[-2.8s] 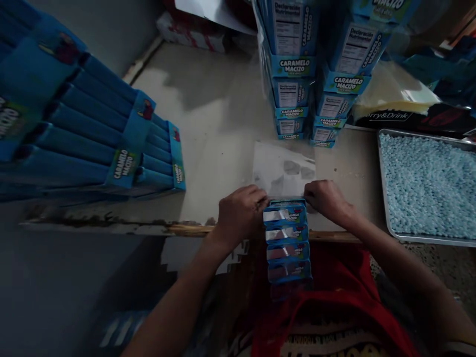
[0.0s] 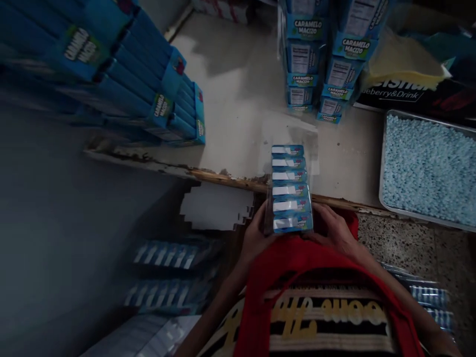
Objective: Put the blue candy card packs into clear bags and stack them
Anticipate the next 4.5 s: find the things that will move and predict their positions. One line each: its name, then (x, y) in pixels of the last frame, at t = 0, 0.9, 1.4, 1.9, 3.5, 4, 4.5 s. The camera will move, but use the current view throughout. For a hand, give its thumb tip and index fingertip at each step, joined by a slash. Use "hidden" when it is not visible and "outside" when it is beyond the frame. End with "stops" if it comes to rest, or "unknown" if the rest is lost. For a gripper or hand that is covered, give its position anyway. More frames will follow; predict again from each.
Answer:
blue candy card pack: (291, 188) (293, 181) (290, 177) (285, 191) (245, 61) stops
clear plastic bag: (291, 184) (293, 181) (291, 180) (286, 191) (245, 60) stops
blue candy card pack: (130, 79) (130, 79) (130, 79) (130, 79) (130, 79) outside (261, 156)
clear plastic bag: hidden hidden hidden hidden (288, 143) (292, 147) (421, 128)
left hand: (284, 227)/(271, 201) (282, 217)/(280, 203) unknown
right hand: (307, 229)/(305, 202) (309, 215)/(302, 201) (309, 190)/(307, 173) (301, 200)/(300, 175) (298, 170)/(291, 169) (306, 156)/(301, 152) (449, 137)/(445, 136)

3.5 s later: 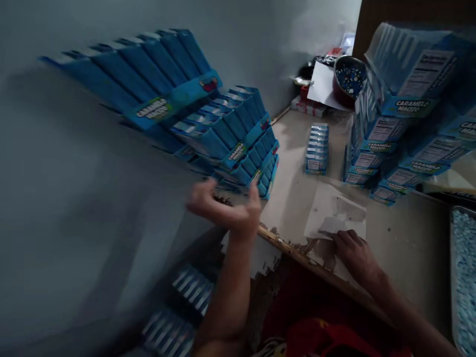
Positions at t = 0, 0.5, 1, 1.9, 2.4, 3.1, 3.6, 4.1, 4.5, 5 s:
blue candy card pack: (223, 126) (220, 124) (317, 236) (336, 287) stops
clear plastic bag: (337, 215) (339, 219) outside (397, 207) (367, 207) (368, 217) (360, 216) (355, 217) (355, 209) (357, 214)
left hand: (265, 185)/(225, 173) (240, 153)/(164, 105) (323, 271)/(286, 235) (306, 340)/(321, 285) (344, 215)/(341, 210) (356, 223)/(352, 225) (336, 224)/(336, 227) (330, 233)/(328, 235) (323, 243)/(325, 247) (322, 253)/(327, 256)
right hand: (342, 248)/(335, 243) (354, 235)/(348, 228) outside (381, 223)/(388, 231) (341, 215)/(346, 217) (364, 239)/(361, 238) (365, 239)/(360, 242) (359, 247)/(355, 249) (369, 265)/(363, 270) (371, 275)/(364, 272)

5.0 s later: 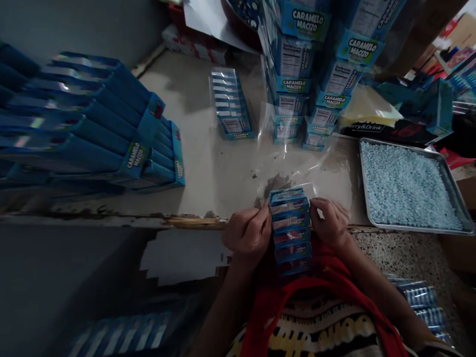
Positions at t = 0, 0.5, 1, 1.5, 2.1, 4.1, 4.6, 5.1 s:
blue candy card pack: (291, 231) (291, 231) (291, 231) (291, 231) (284, 221) stops
clear plastic bag: (292, 159) (290, 144) (289, 158) (296, 157) (288, 166) (289, 168) (289, 164) (289, 163)
left hand: (267, 205)/(272, 204) (262, 206)/(269, 205) (264, 208)/(270, 206) (270, 189)/(266, 188) (269, 199)/(265, 197) unknown
right hand: (313, 202)/(308, 204) (309, 206)/(307, 205) (310, 210)/(308, 210) (310, 190)/(305, 191) (305, 191)/(304, 194) (303, 193)/(304, 201) (300, 188)/(303, 188) (305, 184)/(301, 183)

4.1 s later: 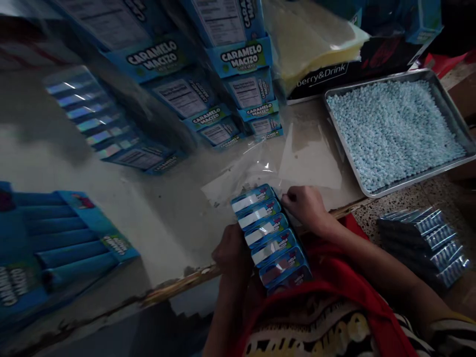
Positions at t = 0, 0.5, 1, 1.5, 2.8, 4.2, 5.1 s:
right hand: (282, 194)/(288, 200) (273, 196)/(278, 190) (278, 186)/(274, 186) (270, 180)/(276, 182) (286, 194)/(292, 202) (288, 204)/(289, 212) (286, 196)/(289, 201)

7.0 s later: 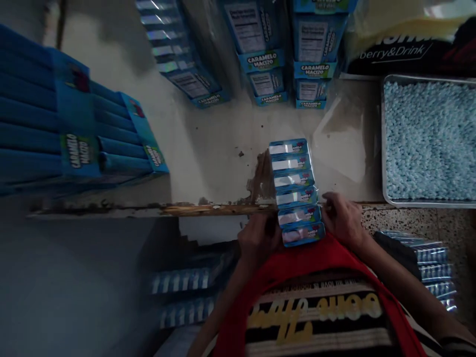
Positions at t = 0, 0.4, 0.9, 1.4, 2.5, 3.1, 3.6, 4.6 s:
blue candy card pack: (296, 192) (297, 185) (304, 187) (306, 187) (288, 169) (300, 172) (290, 172) (292, 174)
clear plastic bag: (296, 178) (296, 175) (304, 175) (307, 179) (290, 169) (302, 175) (293, 174) (293, 177)
left hand: (276, 221)/(273, 222) (274, 215)/(279, 211) (278, 217)/(287, 215) (285, 226)/(289, 223) (289, 210)/(260, 193) (281, 218)/(278, 221) (297, 226)/(279, 214) unknown
right hand: (323, 207)/(322, 208) (323, 202)/(318, 200) (328, 213)/(326, 215) (339, 213)/(333, 214) (309, 209)/(313, 191) (334, 210)/(332, 213) (328, 219)/(327, 216) (309, 224)/(319, 205)

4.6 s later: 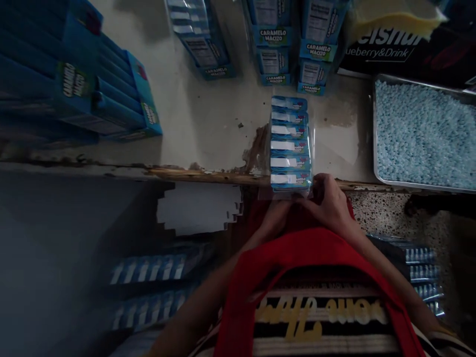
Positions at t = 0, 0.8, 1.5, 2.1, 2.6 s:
right hand: (303, 198)/(313, 179) (318, 185)/(315, 182) (319, 189)/(321, 197) (330, 196)/(331, 209) (313, 192)/(317, 201)

